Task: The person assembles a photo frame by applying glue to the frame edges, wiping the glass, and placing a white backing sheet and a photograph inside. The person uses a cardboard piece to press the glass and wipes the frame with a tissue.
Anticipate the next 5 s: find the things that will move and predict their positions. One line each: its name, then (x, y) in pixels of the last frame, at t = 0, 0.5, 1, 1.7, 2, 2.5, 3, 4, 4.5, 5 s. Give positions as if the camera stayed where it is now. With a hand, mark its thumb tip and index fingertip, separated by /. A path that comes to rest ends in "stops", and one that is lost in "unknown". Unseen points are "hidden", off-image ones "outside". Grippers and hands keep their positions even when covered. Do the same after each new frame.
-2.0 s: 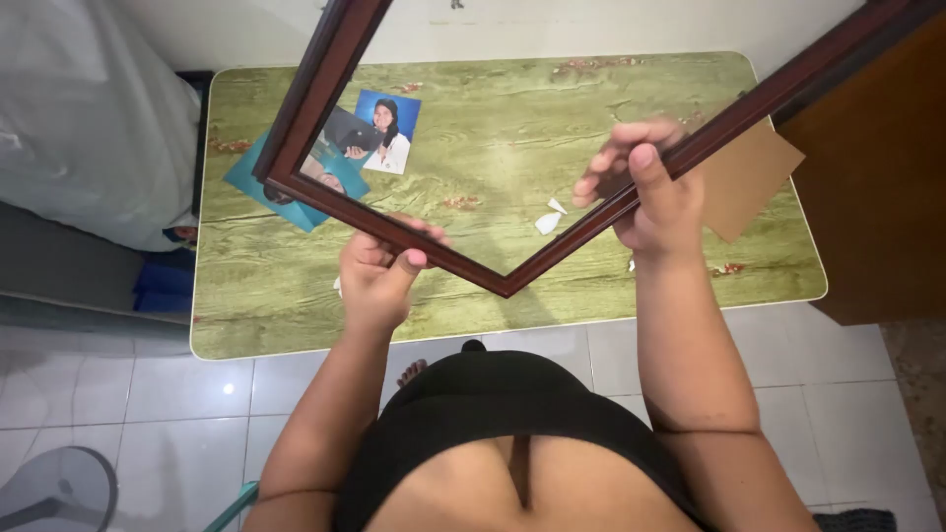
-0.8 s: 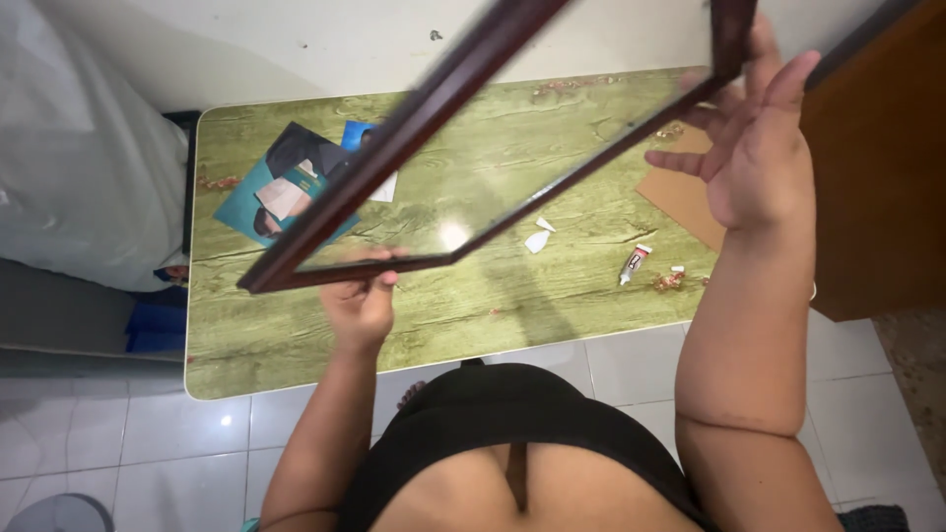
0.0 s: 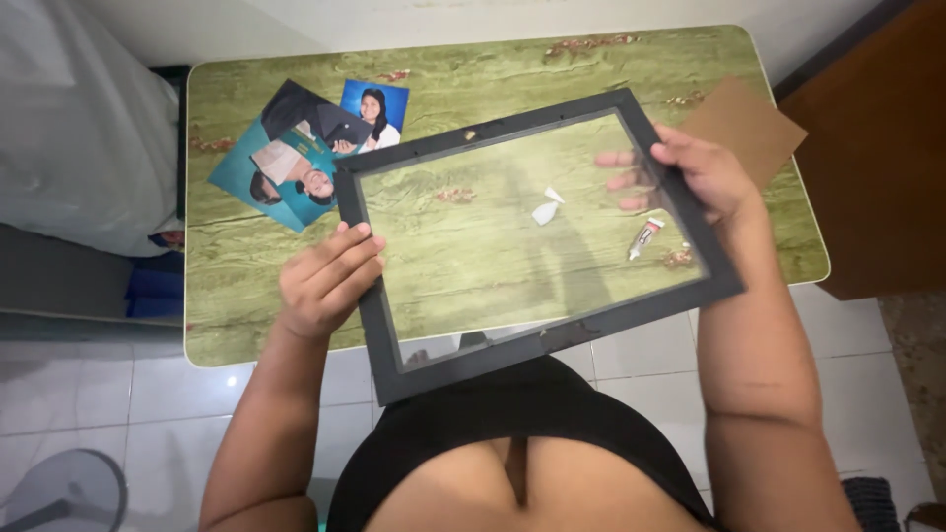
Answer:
dark picture frame with glass: (529, 236) (507, 247) (504, 250) (482, 261) (478, 275) (486, 293) (485, 286) (487, 285) (484, 286) (489, 278)
pointed white nozzle cap: (554, 195) (554, 195) (554, 195) (554, 195) (554, 195) (554, 195) (554, 195) (554, 195) (554, 195) (567, 178)
left hand: (375, 269)/(387, 264) (366, 257)/(389, 267) (364, 279)/(387, 265) (378, 291)/(364, 262) (386, 296)/(379, 282) (396, 302)/(391, 292) (398, 296)/(390, 277) (397, 274)/(396, 277) (392, 274)/(391, 277) (368, 290)/(365, 282)
right hand: (656, 148)/(623, 125) (622, 185)/(615, 151) (604, 215)/(606, 169) (563, 232)/(579, 206) (557, 248)/(567, 228) (559, 273)/(577, 248) (558, 269)/(577, 242) (433, 253)/(422, 232) (496, 228)/(494, 213) (573, 201)/(566, 186)

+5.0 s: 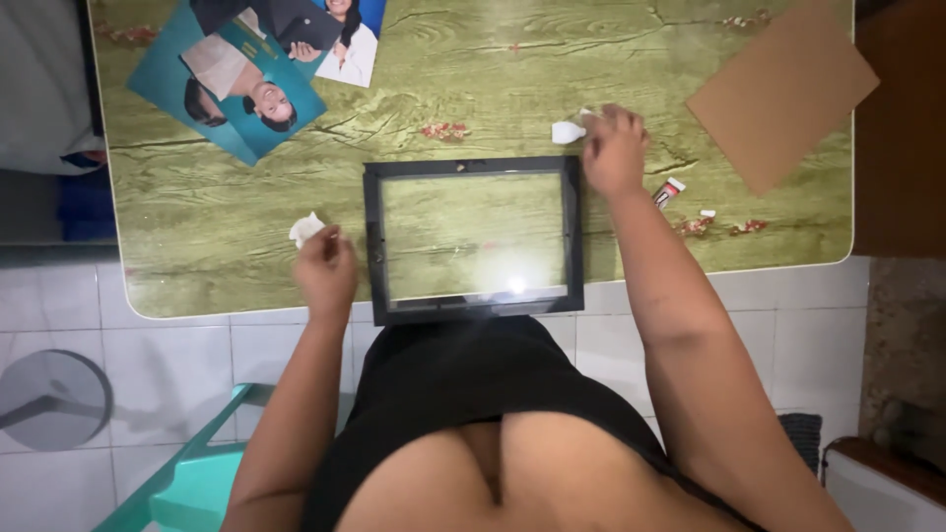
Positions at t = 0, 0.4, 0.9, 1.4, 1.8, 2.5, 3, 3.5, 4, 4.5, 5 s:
glue tube: (668, 192) (668, 192) (668, 192) (668, 192) (668, 192) (668, 192) (668, 192) (652, 217) (671, 200) (801, 229) (720, 363)
small white glue bottle: (566, 132) (566, 132) (566, 139) (583, 137) (618, 146) (686, 166) (656, 168) (589, 156) (605, 164) stops
pointed white nozzle cap: (585, 115) (604, 99) (631, 107) (638, 129) (664, 151) (705, 180) (678, 175) (613, 149) (616, 136) stops
left hand: (340, 238)/(336, 228) (485, 198)/(474, 198) (558, 149)/(563, 130) (581, 138)/(585, 131) (613, 151)/(621, 146) (678, 161)/(682, 162) (645, 161)/(648, 162) (583, 159)/(583, 145) (574, 153)/(577, 134) (786, 277)/(840, 184) (730, 412)/(785, 319)
right hand: (588, 143)/(582, 123) (598, 111)/(599, 93) (623, 114)/(635, 101) (627, 133)/(625, 124) (662, 156)/(661, 149) (706, 157)/(706, 190) (680, 176)/(668, 193) (659, 214)/(649, 207) (672, 200)/(674, 195) (807, 236)/(805, 213) (739, 385)/(708, 329)

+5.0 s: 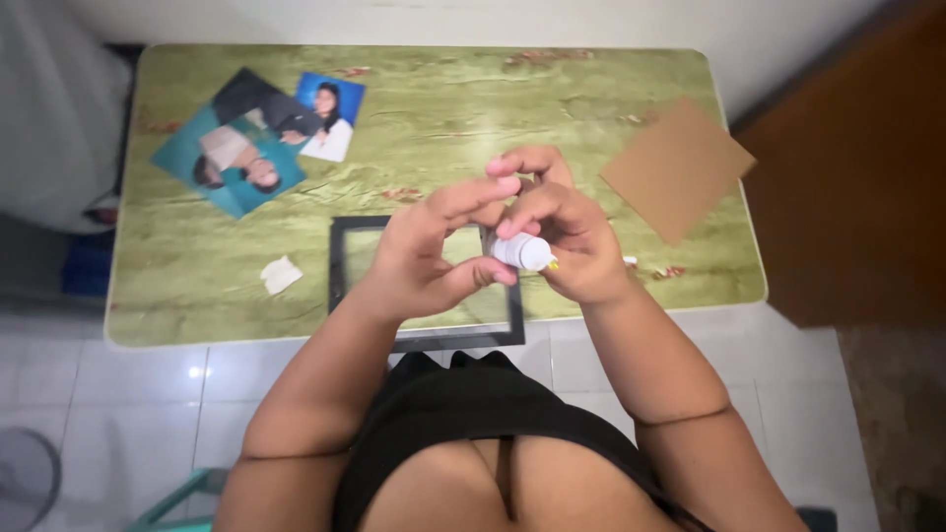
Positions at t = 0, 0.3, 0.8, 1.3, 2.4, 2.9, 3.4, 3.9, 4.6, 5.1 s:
glue tube: (517, 250) (418, 268) (245, 256) (248, 275) (281, 271) (309, 231) (314, 233) (316, 233) (317, 230) (324, 233)
left hand: (520, 276)/(514, 180) (445, 287)/(408, 207) (274, 265)/(247, 239) (265, 285)/(247, 266) (294, 282)/(289, 263) (310, 243)/(311, 226) (314, 244)/(318, 228) (313, 244)/(319, 230) (316, 243)/(318, 226) (321, 246)/(324, 230)
right hand: (523, 256)/(507, 226) (448, 280)/(437, 223) (479, 253)/(485, 206) (465, 292)/(472, 257) (405, 326)/(405, 293) (379, 263)/(377, 231) (369, 252)/(363, 218) stops

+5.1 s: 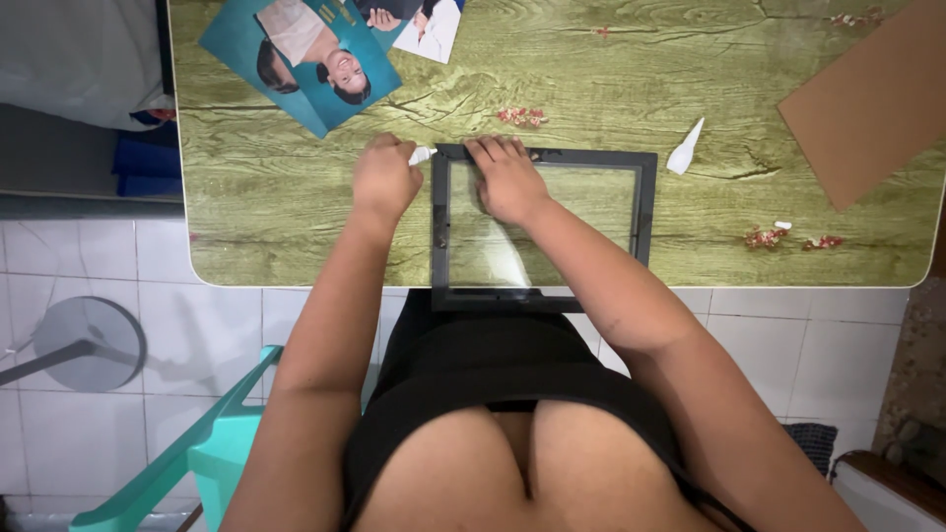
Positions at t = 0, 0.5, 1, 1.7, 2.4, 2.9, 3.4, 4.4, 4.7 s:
glue tube: (418, 155) (425, 149) (432, 154) (473, 172) (522, 193) (676, 233) (862, 347) outside outside
small white glue tube cap: (782, 225) (782, 225) (782, 225) (782, 225) (782, 225) (772, 214) outside outside outside
left hand: (412, 169)/(413, 147) (409, 155)/(420, 147) (419, 162)/(420, 160) (437, 146)/(436, 144) (521, 202)/(531, 173) (679, 244)/(685, 228) (881, 378)/(894, 324) outside outside
right hand: (477, 185)/(466, 142) (477, 183)/(467, 141) (477, 185)/(465, 142) (476, 189)/(462, 144) (677, 182)/(692, 158) (763, 218)/(768, 206) outside outside outside

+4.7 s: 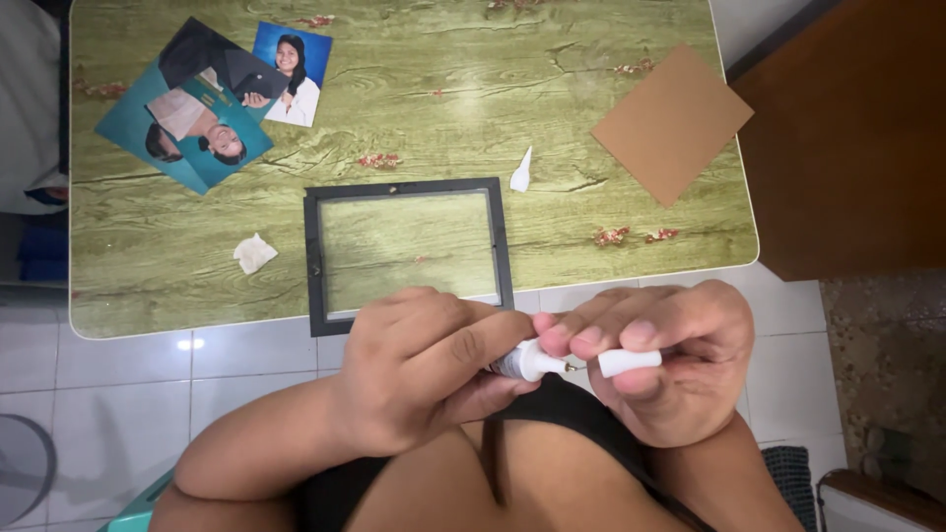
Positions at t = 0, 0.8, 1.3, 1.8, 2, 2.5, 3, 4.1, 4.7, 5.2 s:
dark picture frame with glass: (408, 254) (408, 254) (408, 254) (408, 254) (408, 254) (408, 254) (408, 254) (409, 218) (416, 224) (427, 230)
glue tube: (522, 361) (486, 353) (419, 239) (403, 222) (413, 222) (470, 239) (586, 178) stops
small white glue tube cap: (630, 361) (563, 349) (439, 228) (423, 212) (428, 220) (526, 209) (583, 202) stops
left hand: (523, 387)/(529, 326) (494, 363)/(488, 306) (422, 251)/(415, 228) (405, 237)/(399, 214) (396, 222)/(405, 213) (443, 243)/(458, 223) (326, 281)/(307, 269) (345, 266)/(340, 241) (332, 231)/(323, 211) (338, 205)/(329, 206)
right hand: (634, 379)/(627, 345) (563, 359)/(574, 333) (439, 209)/(473, 239) (423, 209)/(429, 215) (433, 213)/(439, 240) (488, 243)/(466, 243) (582, 206)/(589, 205) (445, 248)/(450, 220) (413, 228)/(421, 211) (352, 177)/(349, 163)

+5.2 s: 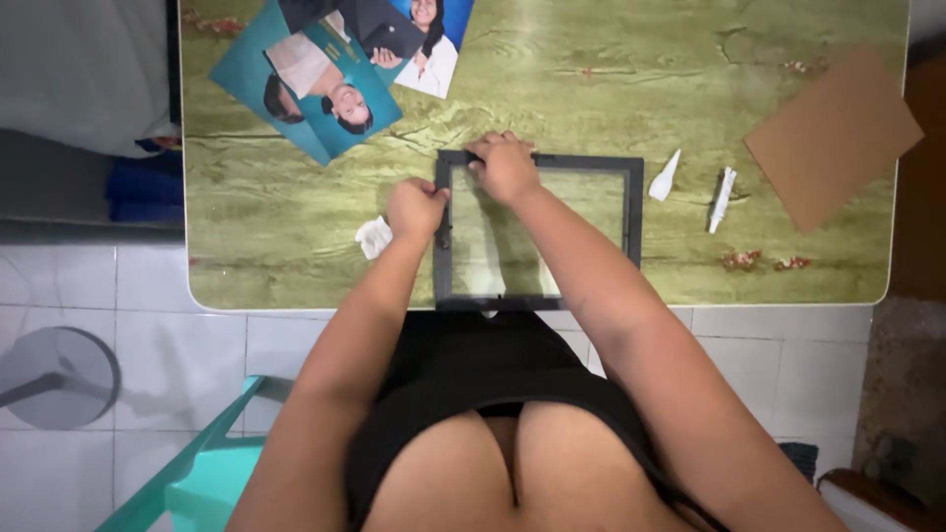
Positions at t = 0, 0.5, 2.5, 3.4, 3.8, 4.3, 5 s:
crumpled white tissue: (372, 236) (372, 236) (372, 236) (405, 244) (527, 280) (533, 272) (538, 266)
left hand: (447, 193)/(436, 192) (439, 190)/(433, 191) (433, 250)/(419, 227) (407, 246)/(410, 247) (472, 286)/(465, 274) (479, 273)/(475, 261) (494, 294)/(490, 281)
right hand: (468, 166)/(464, 148) (463, 160)/(459, 154) (572, 321)/(569, 298) (551, 266)/(547, 265) (533, 274)/(533, 270) (536, 267)/(545, 262) (553, 260)/(548, 255)

